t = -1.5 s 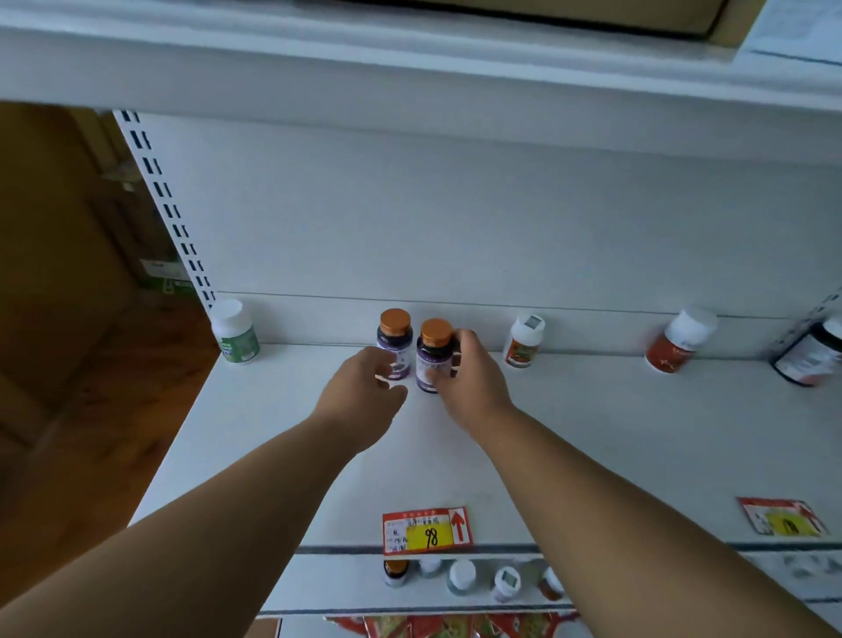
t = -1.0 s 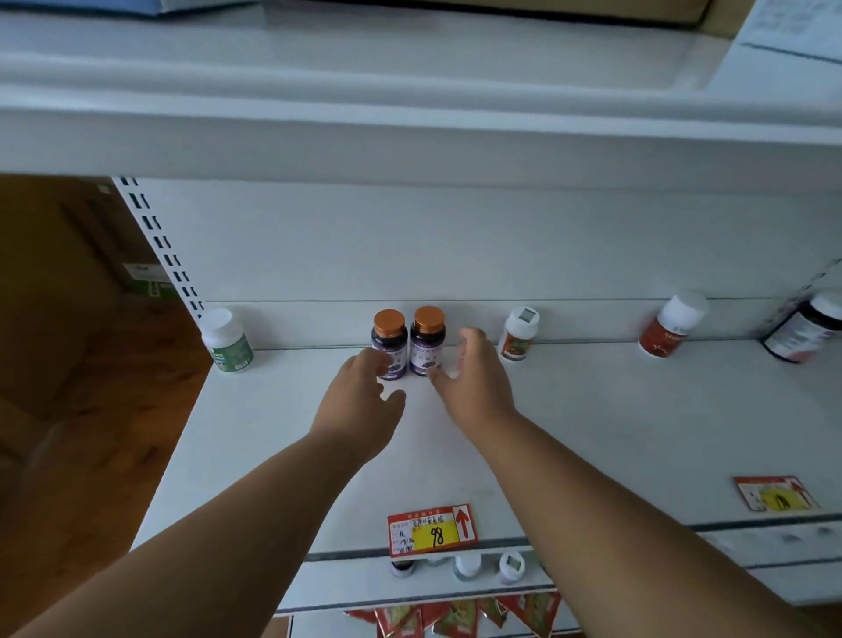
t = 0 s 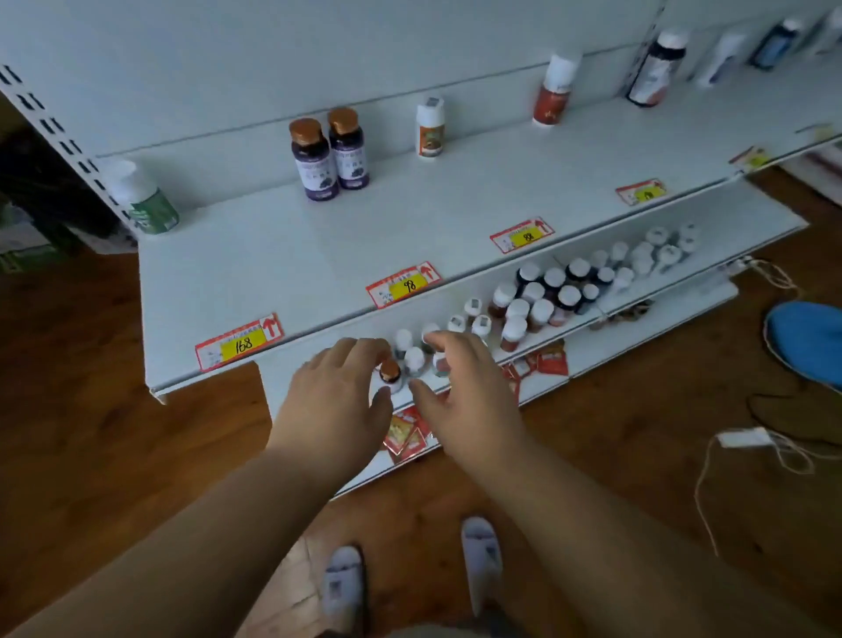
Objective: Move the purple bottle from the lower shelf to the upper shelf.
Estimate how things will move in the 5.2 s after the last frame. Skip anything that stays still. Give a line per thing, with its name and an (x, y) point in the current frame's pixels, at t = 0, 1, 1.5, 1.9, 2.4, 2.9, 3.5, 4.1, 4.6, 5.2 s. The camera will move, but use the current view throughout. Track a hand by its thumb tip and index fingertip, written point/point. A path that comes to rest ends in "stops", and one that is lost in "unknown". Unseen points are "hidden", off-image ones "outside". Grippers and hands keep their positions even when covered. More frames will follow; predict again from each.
purple bottle with orange cap: (389, 375) (390, 377) (387, 407) (388, 435) (335, 310) (346, 202) (326, 184) stops
left hand: (389, 382)/(390, 347) (400, 382)/(383, 361) (371, 396)/(368, 379) (356, 415)/(358, 392) (283, 270)/(276, 245) (345, 181)/(324, 148) (321, 187)/(306, 170) (301, 288)/(285, 256) (322, 442)/(305, 416) (357, 399)/(344, 387)
right hand: (411, 378)/(422, 333) (404, 403)/(403, 383) (411, 404)/(401, 406) (425, 424)/(387, 443) (369, 300)/(304, 380) (338, 213)/(349, 192) (324, 192)/(330, 179) (337, 260)/(344, 224) (346, 428)/(344, 396) (359, 369)/(355, 354)

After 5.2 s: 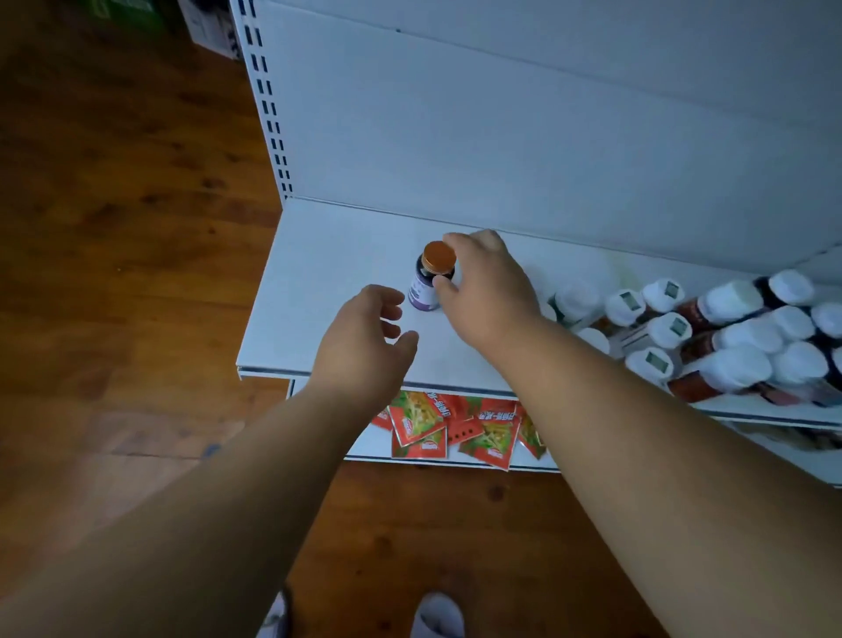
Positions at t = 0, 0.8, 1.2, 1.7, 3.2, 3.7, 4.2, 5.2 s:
purple bottle with orange cap: (432, 275) (245, 543) hidden hidden outside stops
purple bottle with orange cap: (485, 282) (485, 282) (485, 282) (485, 282) (485, 282) (485, 282) (485, 282) (638, 496)
left hand: (412, 327)/(399, 294) (153, 582)/(197, 595) unknown
right hand: (441, 276)/(445, 249) (305, 428)/(272, 375) unknown

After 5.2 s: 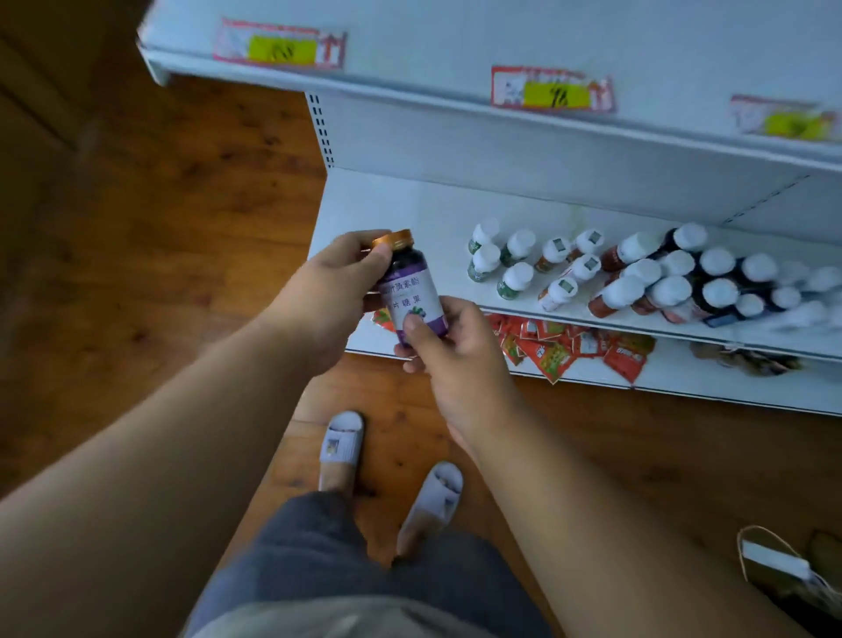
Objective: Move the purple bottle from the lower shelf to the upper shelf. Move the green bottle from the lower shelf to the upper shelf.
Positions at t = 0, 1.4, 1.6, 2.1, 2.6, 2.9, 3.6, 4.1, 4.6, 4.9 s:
purple bottle with orange cap: (410, 288) outside stops
white bottle with green label: (484, 262) (484, 262) (484, 262) (484, 262) (484, 262) (481, 263) (437, 335) (305, 61) outside outside
left hand: (391, 244)/(402, 243) outside outside (568, 211)/(562, 163) (481, 291)/(479, 269) (465, 287)/(463, 265) (438, 377)/(418, 330) (293, 96)/(249, 62) outside outside
right hand: (402, 321)/(417, 309) outside outside (609, 208)/(623, 154) (502, 280)/(509, 256) (485, 260)/(485, 242) (472, 316)/(467, 298) outside outside outside

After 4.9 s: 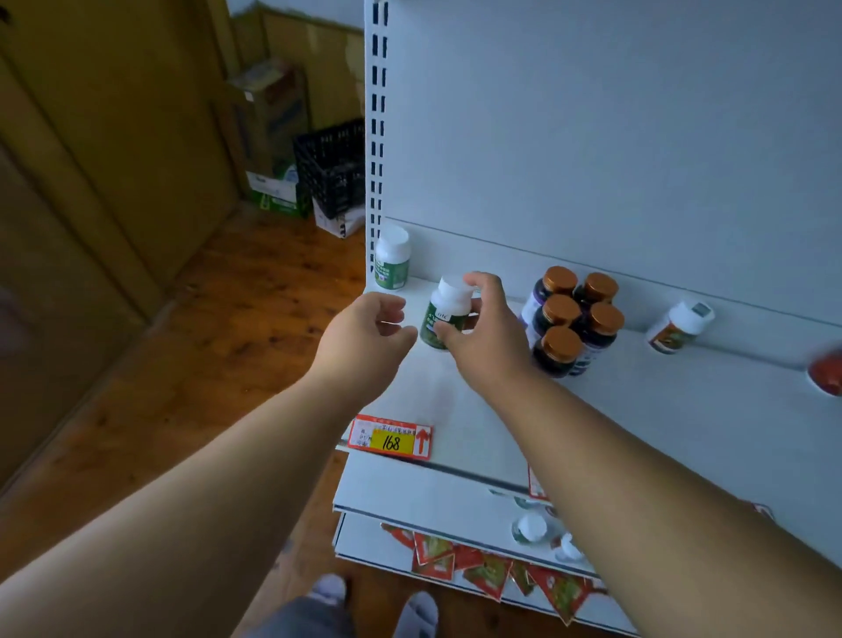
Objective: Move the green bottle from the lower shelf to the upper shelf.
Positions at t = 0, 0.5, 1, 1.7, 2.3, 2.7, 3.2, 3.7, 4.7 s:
white bottle with green label: (447, 312) (427, 270) stops
white bottle with green label: (530, 529) (530, 529) (530, 529) (530, 529) (530, 529) (530, 526) (525, 604) (512, 571) (382, 281)
left hand: (411, 319)/(401, 294) (390, 298)/(390, 280) (396, 310)/(402, 284) (510, 593)/(517, 550) (515, 572)/(518, 546) (511, 525)/(516, 513) (507, 607)/(503, 563) (496, 577)/(497, 505) (374, 290)/(379, 250)
right hand: (435, 324)/(462, 278) (426, 289)/(437, 252) (414, 302)/(446, 259) (541, 607)/(566, 558) (531, 575)/(544, 549) (519, 542)/(533, 529) (531, 612)/(526, 579) (522, 616)/(514, 559) (379, 298)/(396, 291)

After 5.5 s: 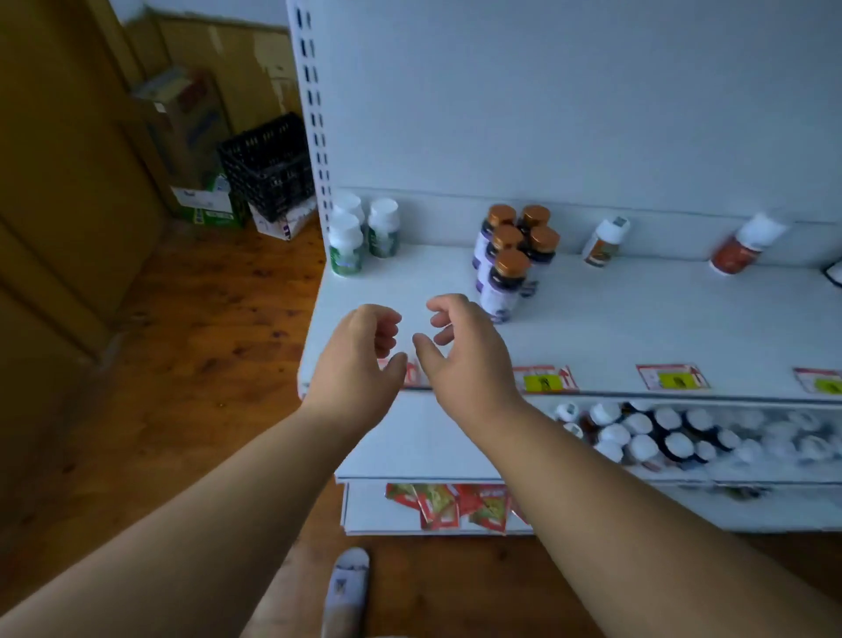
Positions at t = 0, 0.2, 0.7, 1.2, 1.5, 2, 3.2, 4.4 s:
white bottle with green label: (486, 421) (486, 421) (486, 421) (486, 421) (487, 420) (476, 453) (404, 288) (380, 250)
left hand: (404, 350)/(396, 317) (502, 431)/(495, 399) (538, 502)/(537, 477) (481, 447)/(474, 434) (486, 427)/(486, 399) (479, 441)/(465, 443) (401, 259)/(395, 265) (392, 306)/(397, 277)
right hand: (415, 338)/(426, 307) (514, 422)/(518, 388) (564, 502)/(571, 481) (514, 457)/(513, 442) (496, 455)/(492, 435) (489, 468)/(487, 454) (394, 314)/(405, 288) (423, 299)/(437, 268)

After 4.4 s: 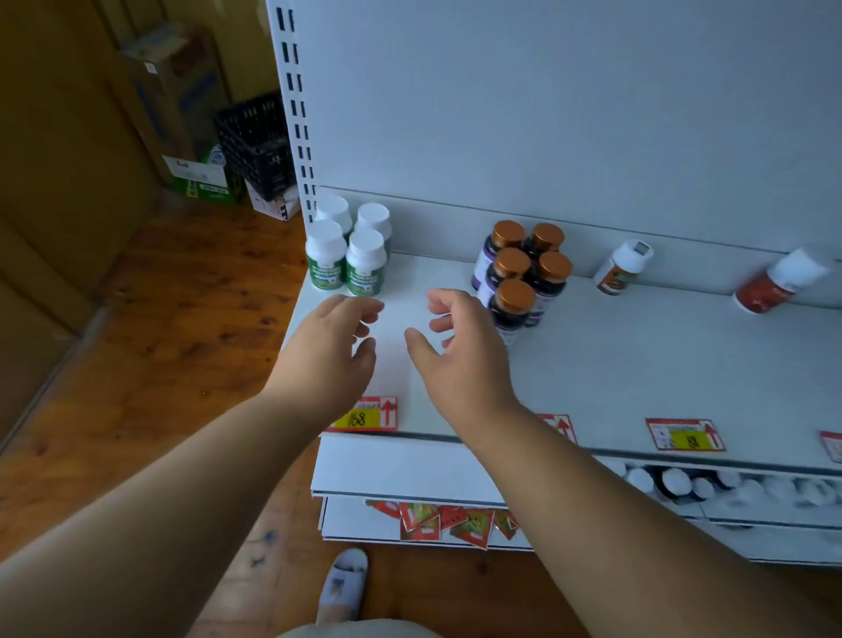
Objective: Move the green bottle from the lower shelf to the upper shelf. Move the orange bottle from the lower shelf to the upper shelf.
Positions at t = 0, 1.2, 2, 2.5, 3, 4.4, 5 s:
white bottle with green label: (504, 446) (504, 446) (491, 498) (519, 604) (355, 350) (401, 368) hidden
left hand: (372, 335)/(380, 300) (497, 488)/(493, 468) (480, 501)/(484, 485) outside/(484, 556) (346, 373)/(336, 328) (581, 564)/(578, 520) (528, 513)/(528, 492)
right hand: (408, 332)/(426, 295) (505, 480)/(514, 456) (500, 503)/(502, 486) (523, 588)/(527, 542) (365, 345)/(375, 312) (608, 565)/(618, 526) (551, 527)/(561, 514)

